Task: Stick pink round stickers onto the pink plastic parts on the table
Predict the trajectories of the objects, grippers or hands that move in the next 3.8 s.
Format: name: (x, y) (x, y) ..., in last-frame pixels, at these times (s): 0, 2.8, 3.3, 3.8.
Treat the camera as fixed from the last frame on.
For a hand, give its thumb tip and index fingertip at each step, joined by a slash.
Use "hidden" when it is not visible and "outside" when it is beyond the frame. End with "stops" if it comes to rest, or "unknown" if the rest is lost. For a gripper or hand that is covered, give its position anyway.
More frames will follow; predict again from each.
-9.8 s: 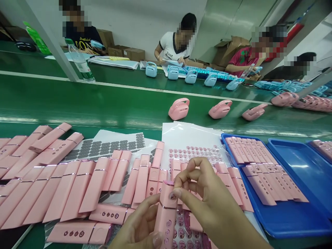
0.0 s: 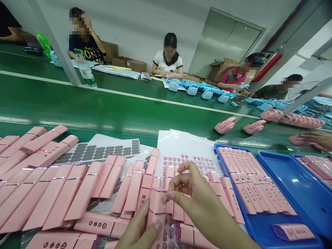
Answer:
pink plastic part with buttons: hidden (251, 222) (270, 220) (270, 220)
right hand: (170, 191)/(176, 175) (269, 227)/(250, 214) (249, 195)/(235, 183) (190, 154)/(190, 150)

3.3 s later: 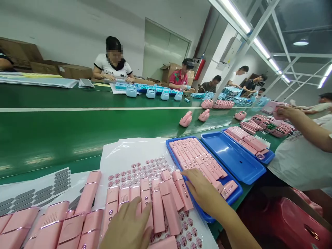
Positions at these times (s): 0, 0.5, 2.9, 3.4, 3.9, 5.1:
pink plastic part with buttons: (164, 244) hidden hidden hidden hidden outside
left hand: (140, 223)/(150, 206) (147, 199)/(156, 183) unknown
right hand: (191, 180)/(180, 175) (143, 160)/(143, 156) (135, 158)/(136, 155) (142, 244)/(140, 224) outside/(127, 248) outside

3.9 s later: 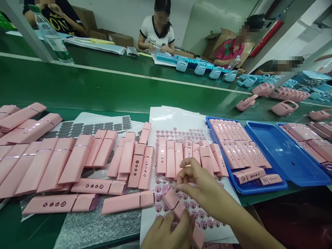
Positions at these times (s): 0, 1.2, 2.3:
pink round sticker: (176, 189) (179, 195) (179, 194)
right hand: (180, 185)/(180, 172) (184, 191)/(180, 181) (184, 189)/(179, 185)

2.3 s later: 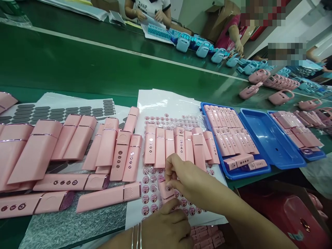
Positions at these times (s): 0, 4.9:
pink plastic part with buttons: (168, 194) (247, 137)
right hand: (174, 180)/(169, 177) (219, 117)/(221, 113)

